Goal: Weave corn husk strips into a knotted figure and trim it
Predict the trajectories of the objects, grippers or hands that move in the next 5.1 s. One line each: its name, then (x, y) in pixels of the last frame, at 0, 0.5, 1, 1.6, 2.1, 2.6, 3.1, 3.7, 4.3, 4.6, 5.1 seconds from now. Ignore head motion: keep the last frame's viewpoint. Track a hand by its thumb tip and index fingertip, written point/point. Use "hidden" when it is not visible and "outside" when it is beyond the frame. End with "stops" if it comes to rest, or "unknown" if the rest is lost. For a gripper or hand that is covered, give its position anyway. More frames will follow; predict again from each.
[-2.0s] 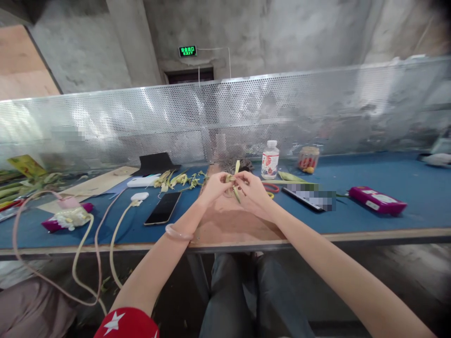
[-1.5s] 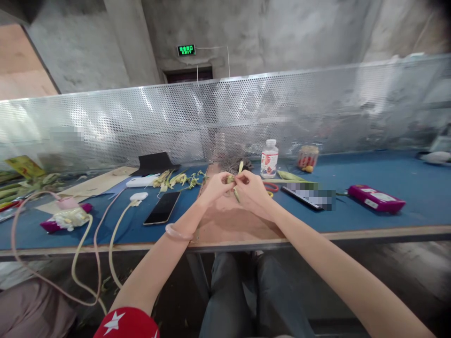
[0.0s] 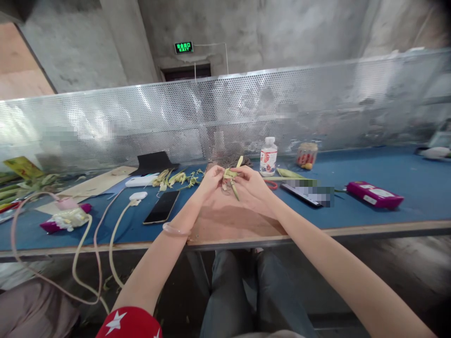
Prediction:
left hand: (227, 171)/(226, 173) (219, 169)/(220, 172) (217, 170)/(217, 170) (221, 165)/(220, 166) (227, 169)/(229, 174) (230, 171)/(229, 174) (221, 166)/(221, 171) (228, 167)/(228, 174) (234, 172)/(236, 174) (231, 171)/(232, 174) (229, 171)/(229, 175)
right hand: (236, 178)/(230, 172) (238, 182)/(229, 168) (239, 187)/(230, 163) (240, 187)/(230, 161) (238, 189)/(226, 165) (232, 186)/(226, 165) (234, 189)/(229, 162) (237, 186)/(233, 159) (233, 175)/(229, 163) (234, 176)/(231, 162) (237, 173)/(233, 163)

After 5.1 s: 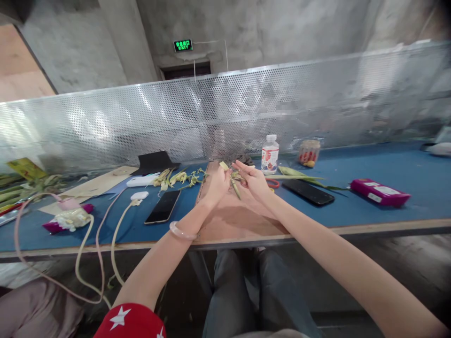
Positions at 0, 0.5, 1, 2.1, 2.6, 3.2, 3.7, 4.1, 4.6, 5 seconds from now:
knotted corn husk figure: (232, 177) (230, 172) (230, 174) (231, 178) (231, 178) (236, 186) (233, 179) stops
left hand: (230, 170)/(230, 174) (227, 167)/(227, 172) (227, 168)/(228, 174) (233, 177)/(233, 176) (233, 181)/(234, 180) (237, 184)/(239, 185) (234, 179)/(235, 175) (231, 179)/(221, 161) (232, 175)/(223, 159) (230, 172)/(223, 157)
right hand: (238, 171)/(234, 162) (239, 171)/(239, 158) (234, 179)/(231, 181) (238, 177)/(235, 177) (240, 178)/(238, 181) (237, 172)/(236, 176) (241, 171)/(235, 162) (234, 181)/(233, 181) stops

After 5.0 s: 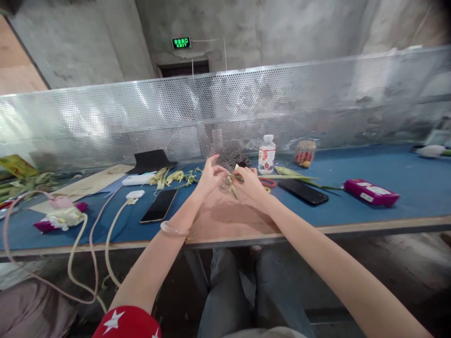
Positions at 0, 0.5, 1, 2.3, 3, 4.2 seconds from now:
left hand: (227, 172)/(220, 156) (231, 176)/(230, 174) (225, 174)/(230, 176) (230, 172)/(227, 180) (227, 175)/(228, 179) (234, 181)/(234, 177)

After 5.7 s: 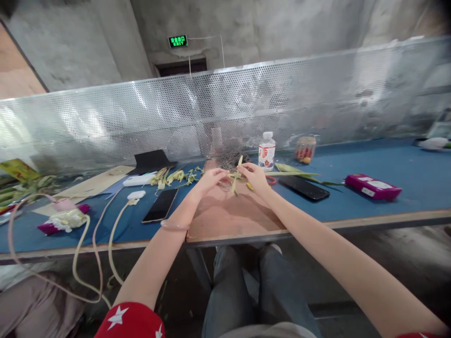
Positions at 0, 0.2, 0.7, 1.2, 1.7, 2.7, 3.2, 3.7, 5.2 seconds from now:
knotted corn husk figure: (235, 177) (234, 176) (233, 177) (232, 177) (230, 173) (228, 171) (229, 172) (229, 172) (225, 176)
left hand: (229, 174)/(231, 176) (230, 177)/(230, 177) (230, 177)/(227, 175) (229, 175)/(226, 173) (227, 171)/(229, 170) (223, 172)/(229, 169) (227, 176)/(228, 172) (228, 174)/(229, 171) (222, 169)/(224, 172)
right hand: (237, 168)/(236, 171) (237, 167)/(237, 171) (230, 177)/(231, 181) (230, 176)/(233, 179) (233, 174)/(231, 172) (230, 169)/(230, 169) (230, 168)/(230, 172) (230, 167)/(229, 171) (227, 170)/(229, 175)

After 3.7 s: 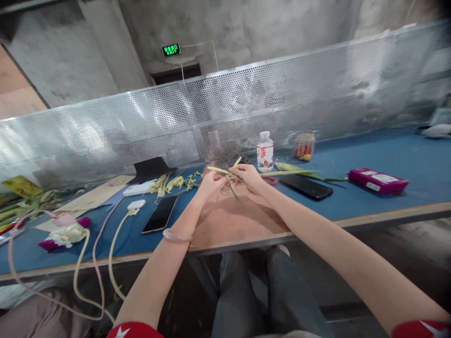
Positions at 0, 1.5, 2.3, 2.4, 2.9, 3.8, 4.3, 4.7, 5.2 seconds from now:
left hand: (228, 178)/(229, 174) (221, 172)/(223, 175) (223, 172)/(224, 174) (223, 172)/(224, 174) (221, 170)/(222, 174) (217, 175)/(222, 174) (224, 174)/(228, 183) (228, 185)/(231, 188) (228, 182)/(227, 185)

